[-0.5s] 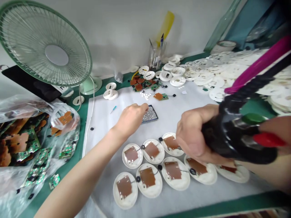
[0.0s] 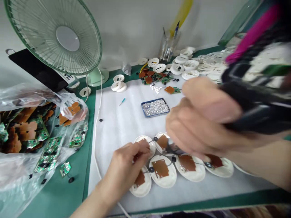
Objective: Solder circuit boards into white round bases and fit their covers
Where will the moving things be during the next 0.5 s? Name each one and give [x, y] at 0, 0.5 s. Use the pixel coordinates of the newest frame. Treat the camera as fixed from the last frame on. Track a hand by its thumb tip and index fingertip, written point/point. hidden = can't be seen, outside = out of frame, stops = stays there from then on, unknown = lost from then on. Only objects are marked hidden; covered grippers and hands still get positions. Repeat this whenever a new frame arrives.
black electric screwdriver with red and green buttons: [246, 109] [200, 123]
left hand: [146, 152]/[147, 157] [146, 156]/[148, 163]
right hand: [219, 102]/[207, 131] [184, 71]/[177, 137]

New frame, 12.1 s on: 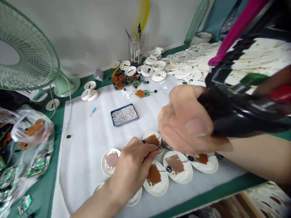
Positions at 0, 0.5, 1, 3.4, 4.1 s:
left hand: [156, 148]/[160, 154] [146, 148]/[157, 150] [154, 149]/[156, 155] [152, 150]/[153, 156] [125, 112]/[124, 115]

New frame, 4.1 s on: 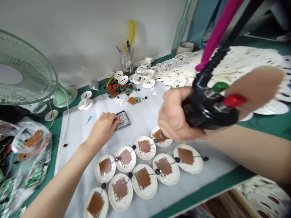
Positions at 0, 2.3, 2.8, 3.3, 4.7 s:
black electric screwdriver with red and green buttons: [205, 110] [211, 100] [216, 96] [223, 92] [183, 104]
left hand: [117, 119]/[117, 121] [157, 135]/[165, 139] [156, 140]/[164, 143] [158, 136]/[163, 139] [151, 132]/[158, 134]

